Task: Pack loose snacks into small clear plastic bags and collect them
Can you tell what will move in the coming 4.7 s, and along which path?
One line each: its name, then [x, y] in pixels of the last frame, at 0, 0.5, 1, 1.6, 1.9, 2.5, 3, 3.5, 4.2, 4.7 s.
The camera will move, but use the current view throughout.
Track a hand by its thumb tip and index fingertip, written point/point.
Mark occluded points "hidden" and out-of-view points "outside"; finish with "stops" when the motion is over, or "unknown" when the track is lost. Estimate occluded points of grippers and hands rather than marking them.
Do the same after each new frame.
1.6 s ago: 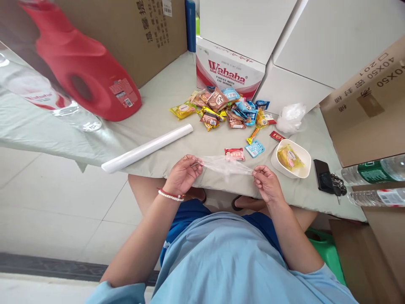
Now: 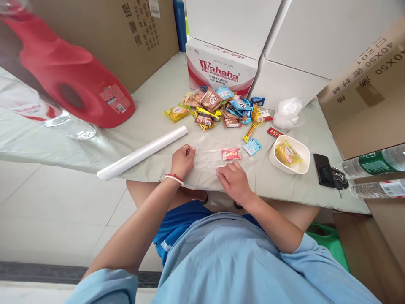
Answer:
clear plastic bag: [215, 162] [219, 164] [222, 168] [213, 163] stops
white plastic bowl: [290, 155] [290, 155] [290, 155] [288, 153] [291, 152] [307, 143] stops
yellow snack packet: [258, 114] [258, 114] [258, 114] [258, 114] [258, 114] [258, 114] [265, 113] [215, 158] [199, 159] [199, 159]
light blue snack packet: [252, 146] [252, 146] [252, 146] [252, 146] [252, 146] [252, 146] [252, 146] [252, 146] [255, 149] [217, 162]
left hand: [195, 149]/[194, 154] [201, 150]/[199, 145] [207, 162]/[207, 159] [204, 164]/[202, 148] [203, 162]/[201, 147] [205, 163]/[201, 148] [204, 162]/[202, 149] stops
right hand: [217, 174]/[215, 176] [208, 187]/[200, 181] [241, 177]/[247, 166] [284, 166]/[285, 158] [287, 166]/[284, 162] [277, 125]/[275, 122] [265, 120]/[267, 114] [224, 164]/[218, 156] [258, 155]/[253, 147] [227, 166]/[219, 159]

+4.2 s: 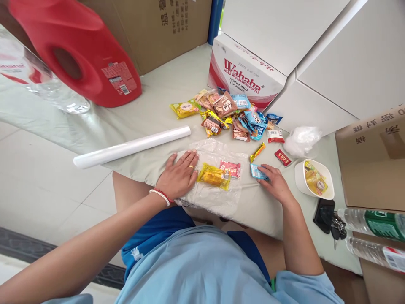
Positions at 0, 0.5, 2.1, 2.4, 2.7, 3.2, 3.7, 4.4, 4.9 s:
clear plastic bag: [212, 177] [212, 177] [212, 177] [212, 177] [212, 177] [212, 177] [212, 177] [212, 177] [206, 169]
light blue snack packet: [258, 171] [214, 178] [210, 160] [210, 162] [211, 164] [212, 166] [199, 167] [205, 174] [205, 174]
left hand: [197, 170]/[202, 155] [198, 171]/[201, 156] [192, 170]/[198, 155] [191, 170]/[198, 156] [192, 170]/[198, 157] [192, 170]/[198, 156] [183, 163]/[188, 149] [168, 195]/[181, 182] [172, 170]/[172, 171]
right hand: [260, 179]/[257, 168] [224, 185]/[217, 174] [207, 172]/[210, 153] unknown

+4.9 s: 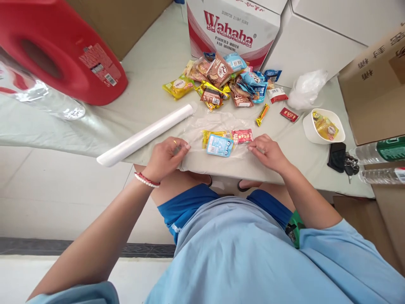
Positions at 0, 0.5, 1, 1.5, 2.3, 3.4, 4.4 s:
clear plastic bag: [218, 142] [215, 131] [211, 126] [216, 128] [208, 136] [222, 138] [219, 137]
yellow snack packet: [212, 137] [212, 137] [212, 137] [212, 137] [202, 133] [215, 130] [213, 134]
light blue snack packet: [220, 146] [220, 146] [220, 146] [220, 146] [212, 138] [224, 137] [219, 135]
left hand: [188, 147]/[188, 149] [189, 132]/[188, 136] [210, 133]/[210, 133] [216, 135]/[215, 136] [201, 129]/[201, 131] [218, 141]/[223, 139] [221, 147]/[223, 144]
right hand: [249, 148]/[247, 150] [237, 119]/[234, 116] [216, 120]/[219, 119] [218, 117]/[220, 119] [218, 144]/[208, 141] [228, 157]/[219, 154] [230, 137]/[226, 137]

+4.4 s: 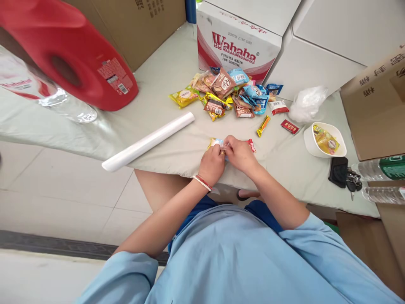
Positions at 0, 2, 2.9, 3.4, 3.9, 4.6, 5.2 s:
clear plastic bag: [219, 146] [325, 137] hidden hidden [331, 138] stops
clear plastic bag: hidden hidden hidden [313, 100] [335, 112] [248, 175] [259, 195]
yellow snack packet: [213, 144] [326, 138] hidden hidden [331, 138] stops
left hand: [221, 155]/[223, 153] [224, 165]/[231, 160] [221, 164]/[229, 160] [222, 164]/[229, 160] [222, 163]/[228, 161] [250, 175]/[240, 178] [239, 174]/[236, 176]
right hand: [229, 147]/[226, 147] [333, 132]/[333, 134] [301, 102]/[301, 96] [310, 107]/[324, 92] [329, 113]/[334, 111] [253, 185]/[252, 171] [271, 172]/[269, 175]

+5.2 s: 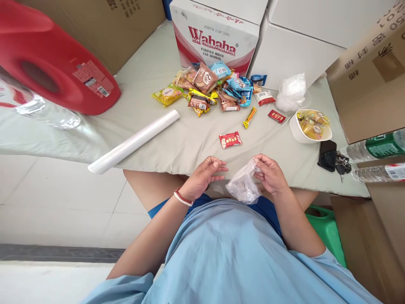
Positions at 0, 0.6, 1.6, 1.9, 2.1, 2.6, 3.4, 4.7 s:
clear plastic bag: [244, 183] [232, 164] [230, 162] [231, 161] [228, 160] [228, 161] [234, 166] [222, 162]
left hand: [220, 164]/[221, 168] [224, 164]/[219, 171] [235, 171]/[235, 178] [239, 172]/[234, 174] [235, 164]/[227, 171] [195, 163]/[188, 167] [219, 150]/[217, 156] [216, 152]/[218, 142]
right hand: [253, 160]/[254, 164] [244, 164]/[246, 165] [245, 172]/[246, 169] [237, 177]/[240, 177] [241, 174]/[243, 176] [262, 169]/[264, 171] [268, 164]/[268, 165] [240, 163]/[242, 155]

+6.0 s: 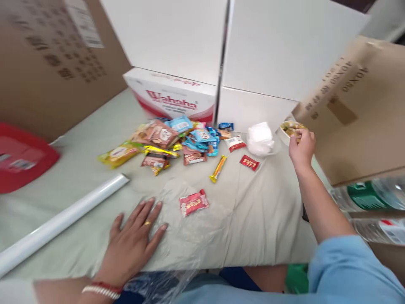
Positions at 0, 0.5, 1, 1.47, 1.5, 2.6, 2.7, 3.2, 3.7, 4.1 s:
red snack packet: [194, 203] [194, 203] [194, 203] [194, 203] [194, 203] [194, 203] [194, 203] [194, 203] [194, 195] [182, 203]
brown snack packet: [194, 156] [194, 156] [188, 155] [180, 187] [174, 201] [168, 234] [170, 236] [178, 235] stops
left hand: [158, 226]/[162, 203] [161, 226]/[160, 203] [161, 227]/[158, 205] [159, 228]/[158, 205] [159, 228]/[158, 205] [146, 234]/[154, 211] stops
right hand: [289, 134]/[287, 131] [200, 296]/[191, 286] [194, 166]/[190, 152] [177, 179]/[184, 183] [171, 191]/[179, 195] [185, 236]/[169, 225] [185, 242]/[169, 230] [208, 176]/[205, 176] [206, 194]/[205, 191] [196, 196]/[200, 189]

